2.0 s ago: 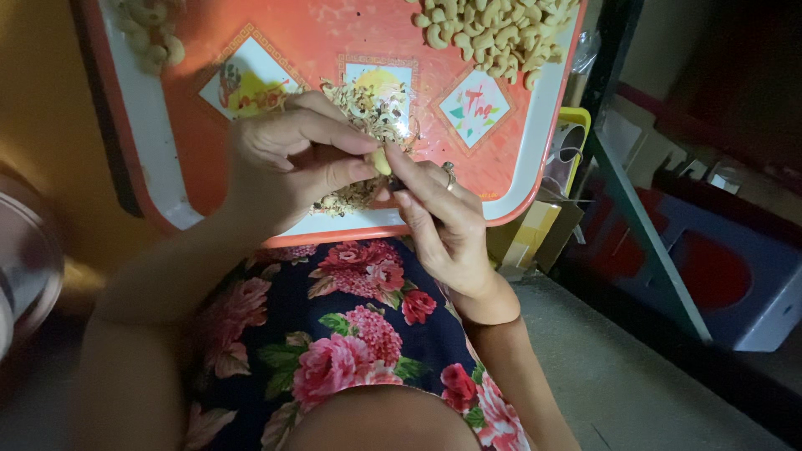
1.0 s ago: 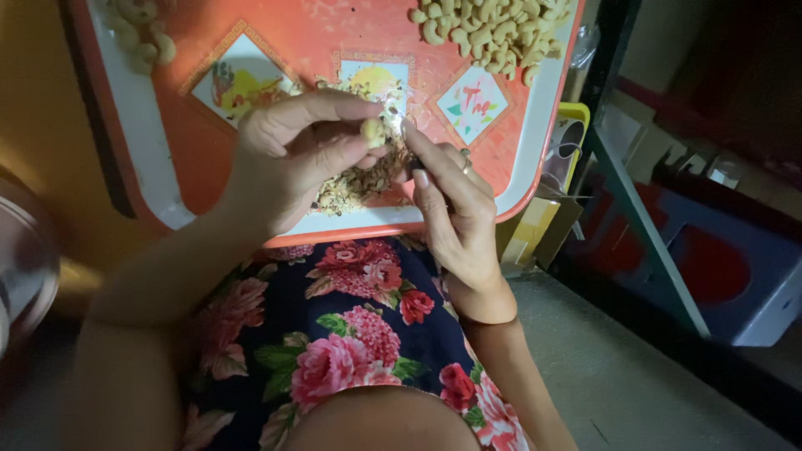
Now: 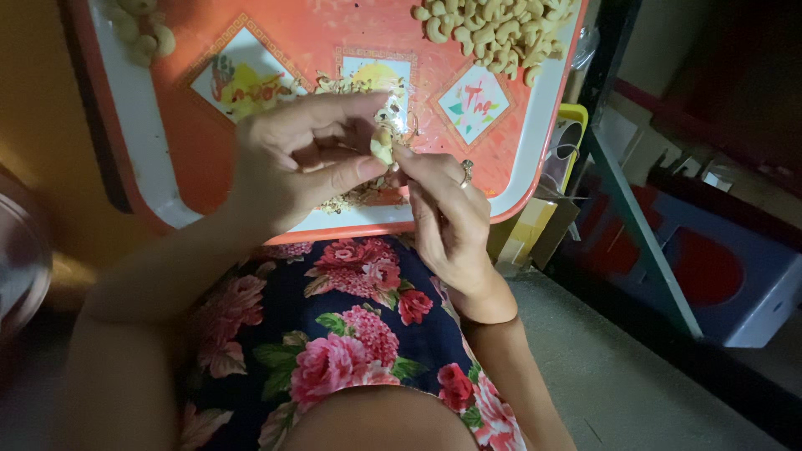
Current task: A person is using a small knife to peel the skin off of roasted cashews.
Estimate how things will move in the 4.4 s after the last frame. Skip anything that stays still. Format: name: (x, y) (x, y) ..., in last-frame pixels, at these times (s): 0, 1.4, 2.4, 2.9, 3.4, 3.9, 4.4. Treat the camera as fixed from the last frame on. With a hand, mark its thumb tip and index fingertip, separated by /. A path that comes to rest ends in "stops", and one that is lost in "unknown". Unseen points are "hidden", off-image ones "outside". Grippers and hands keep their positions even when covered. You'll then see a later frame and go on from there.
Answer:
cashew nut: (382, 147) (392, 156) (393, 159) (387, 161) (391, 148) (391, 161) (393, 152)
small dark-handled knife: (400, 175) (411, 179) (425, 170) (399, 166) (426, 164) (407, 172) (421, 176)
left hand: (381, 169)/(380, 101) (382, 169)/(393, 138) (381, 164)/(392, 142) (385, 174)/(384, 142) (376, 157)/(389, 136) (380, 161)/(391, 147) (387, 175)/(395, 139)
right hand: (416, 185)/(401, 152) (411, 190)/(420, 142) (431, 184)/(418, 142) (411, 169)/(411, 142) (428, 178)/(426, 128) (426, 169)/(416, 143) (420, 192)/(422, 144)

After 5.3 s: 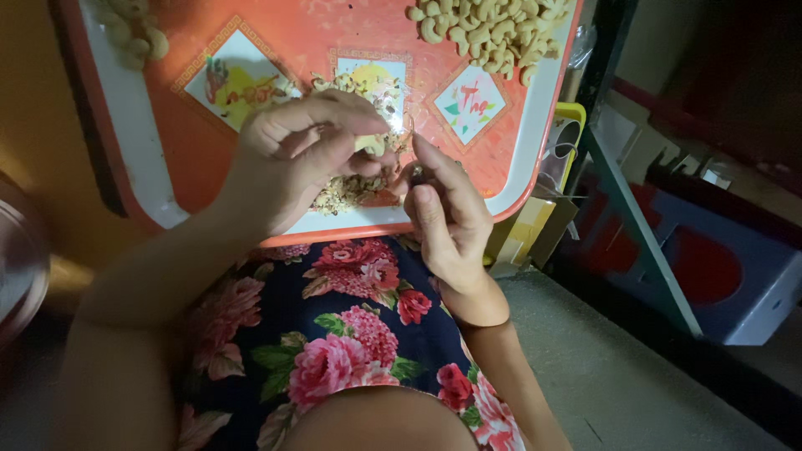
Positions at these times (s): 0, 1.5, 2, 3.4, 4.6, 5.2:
cashew nut: (370, 144) (384, 154) (381, 160) (379, 165) (368, 155) (391, 179)
small dark-handled knife: (419, 177) (410, 175) (394, 186) (390, 184) (403, 185) (407, 203)
left hand: (355, 135)/(377, 133) (380, 176)/(385, 131) (379, 181)/(382, 132) (377, 185)/(379, 143) (350, 143)/(365, 110) (375, 181)/(384, 160)
right hand: (423, 192)/(422, 144) (412, 190)/(411, 150) (400, 204)/(404, 157) (395, 199)/(401, 158) (409, 200)/(417, 148) (413, 218)/(412, 173)

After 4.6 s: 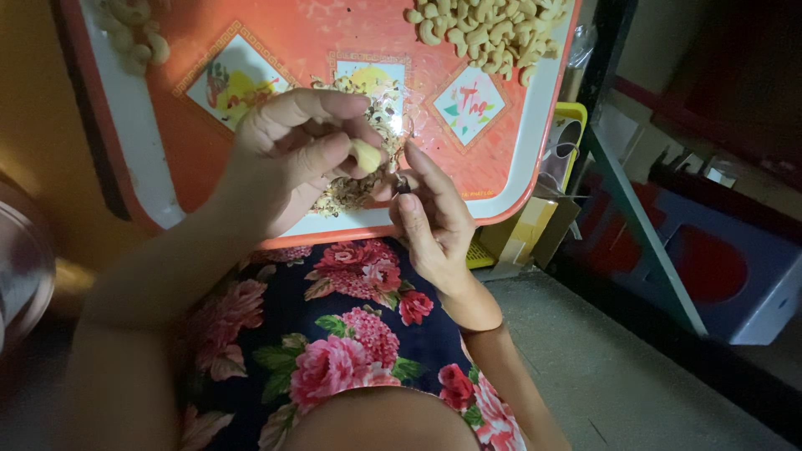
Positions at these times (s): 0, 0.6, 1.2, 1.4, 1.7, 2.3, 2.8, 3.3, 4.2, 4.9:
cashew nut: (365, 155) (388, 179) (382, 170) (388, 171) (388, 172) (391, 179) (383, 172) (366, 175) hidden hidden
small dark-handled knife: (401, 185) (404, 203) (396, 198) (397, 195) (397, 194) (399, 193) (410, 181) (384, 189) (410, 196) (393, 204)
left hand: (347, 144)/(361, 111) (372, 181)/(380, 160) (375, 174)/(371, 154) (373, 169)/(376, 170) (372, 172)/(373, 176) (376, 173)/(373, 182) (377, 176)/(376, 152) (353, 166)/(352, 153) outside unknown
right hand: (407, 200)/(415, 148) (411, 218)/(409, 173) (404, 212)/(409, 164) (402, 210)/(409, 166) (402, 210)/(408, 168) (401, 208)/(406, 175) (416, 197)/(410, 169) (385, 198)/(368, 172) (413, 203)/(399, 179) (387, 209)/(376, 179)

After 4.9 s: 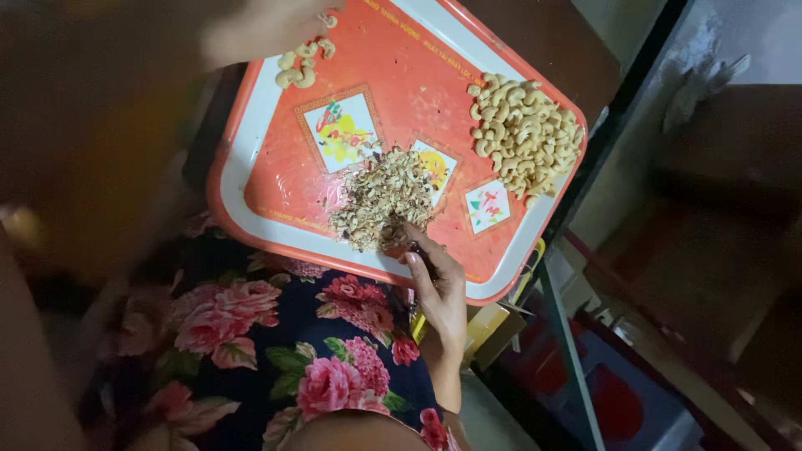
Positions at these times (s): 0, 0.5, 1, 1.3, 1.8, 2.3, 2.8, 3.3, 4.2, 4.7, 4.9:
cashew nut: hidden (402, 70) (454, 181) (453, 189) (454, 185) (453, 182) (450, 184) (446, 193) (454, 187) (449, 200) (443, 199)
small dark-handled knife: (416, 249) (419, 232) (484, 206) (455, 219) (458, 207) (455, 201) (452, 205) (459, 213) (466, 219) (451, 220) (457, 218)
right hand: (411, 252)/(409, 225) (418, 241)/(419, 208) (481, 216)/(502, 184) (459, 225)/(469, 200) (461, 218)/(468, 182) (457, 213)/(467, 176) (455, 215)/(461, 186) (461, 210)/(473, 190) (466, 231)/(473, 193) (454, 231)/(461, 198) (458, 228)/(465, 196)

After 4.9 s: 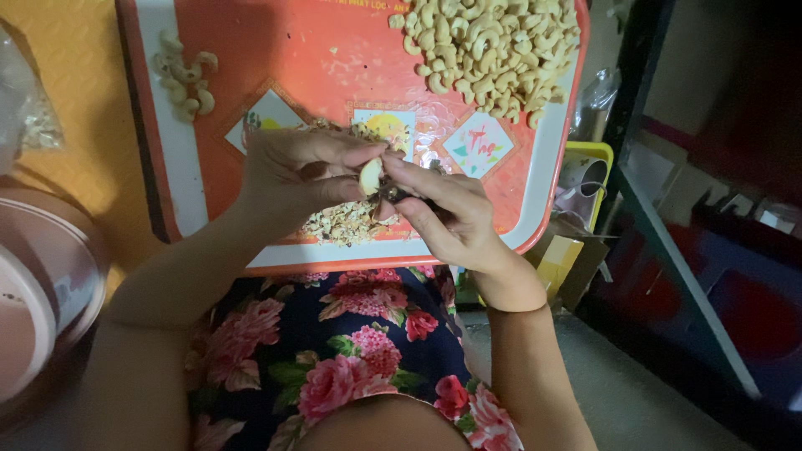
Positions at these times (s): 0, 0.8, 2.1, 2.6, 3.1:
cashew nut: (371, 177) (380, 169) (369, 149) (376, 160) (375, 159)
small dark-handled knife: (393, 193) (395, 180) (412, 183) (396, 178) (397, 173)
left hand: (360, 191)/(367, 149) (376, 187)/(381, 149) (353, 166)/(365, 134) (362, 171)/(365, 151) (364, 168)/(367, 149)
right hand: (401, 203)/(392, 165) (402, 183)/(393, 151) (418, 192)/(404, 143) (407, 183)/(392, 151) (407, 180)/(392, 146)

